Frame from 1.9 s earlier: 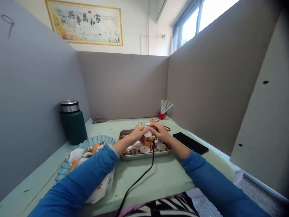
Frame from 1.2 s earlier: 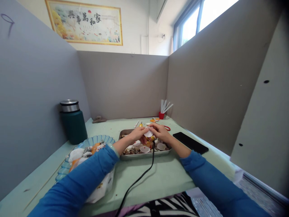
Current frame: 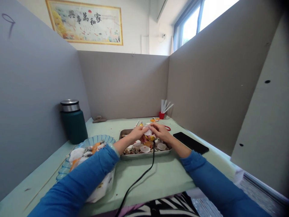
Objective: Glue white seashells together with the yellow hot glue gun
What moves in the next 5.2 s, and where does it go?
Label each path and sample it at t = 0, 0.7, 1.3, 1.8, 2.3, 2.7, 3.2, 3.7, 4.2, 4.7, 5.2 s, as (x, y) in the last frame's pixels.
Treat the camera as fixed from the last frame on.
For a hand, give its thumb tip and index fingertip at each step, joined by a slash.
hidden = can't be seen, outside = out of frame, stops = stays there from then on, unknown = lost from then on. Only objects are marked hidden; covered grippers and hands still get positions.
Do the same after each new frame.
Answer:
yellow hot glue gun: (149, 139) (149, 139) (149, 139) (149, 139) (149, 139) (149, 139) (144, 131) (158, 114) (152, 122) stops
white seashell cluster: (148, 132) (148, 132) (148, 132) (148, 132) (148, 132) (138, 122) (133, 119) (137, 124) stops
left hand: (151, 127)/(150, 133) (151, 126)/(151, 134) (152, 127)/(151, 134) (151, 127)/(150, 133) (152, 129)/(150, 134) (138, 118)/(139, 124) (132, 116)/(135, 122) (140, 123)/(139, 126) (140, 124)/(139, 126) (143, 124)/(141, 128) (143, 124)/(141, 128)
right hand: (150, 128)/(148, 128) (150, 128)/(147, 128) (150, 128)/(148, 130) (150, 127)/(148, 130) (150, 127)/(147, 129) (148, 130)/(147, 128) (148, 135)/(145, 128) (155, 122)/(154, 120) (150, 130)/(152, 131) (150, 131)/(153, 133) (151, 132)/(153, 134)

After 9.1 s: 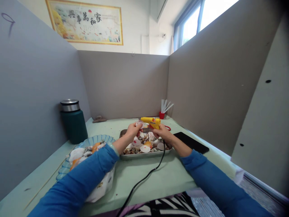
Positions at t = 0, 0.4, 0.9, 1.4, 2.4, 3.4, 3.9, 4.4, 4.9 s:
yellow hot glue gun: (153, 121) (153, 121) (152, 122) (152, 122) (145, 138) (149, 141) stops
white seashell cluster: (139, 125) (138, 124) (138, 124) (137, 123) (135, 119) (147, 131) stops
left hand: (144, 124)/(141, 127) (143, 124)/(141, 127) (143, 123)/(141, 126) (142, 123)/(140, 126) (137, 119)/(137, 123) (151, 130)/(148, 135) (147, 124)/(148, 128) (147, 125)/(146, 127) (146, 125)/(145, 128)
right hand: (152, 132)/(156, 135) (152, 132)/(155, 134) (152, 132)/(154, 133) (152, 132)/(152, 132) (148, 141)/(146, 136) (150, 128)/(149, 125) (150, 127)/(150, 125) (149, 128)/(149, 127) (149, 129)/(149, 128)

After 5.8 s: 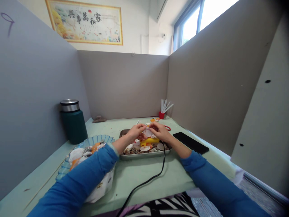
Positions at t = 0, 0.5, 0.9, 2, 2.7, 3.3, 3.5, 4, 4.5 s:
left hand: (147, 127)/(148, 128) (147, 129)/(151, 126) (146, 126)/(149, 124) (140, 122)/(148, 122) (148, 128)/(150, 125) (148, 129)/(150, 128) (148, 130)/(150, 129) (149, 131)/(148, 130) (147, 131)/(147, 131)
right hand: (149, 129)/(149, 129) (154, 126)/(153, 125) (154, 125)/(154, 125) (154, 125)/(153, 125) (150, 127)/(149, 126) (150, 128)/(149, 127) (150, 128)/(149, 128) (149, 129)/(149, 130) (148, 130)/(149, 131)

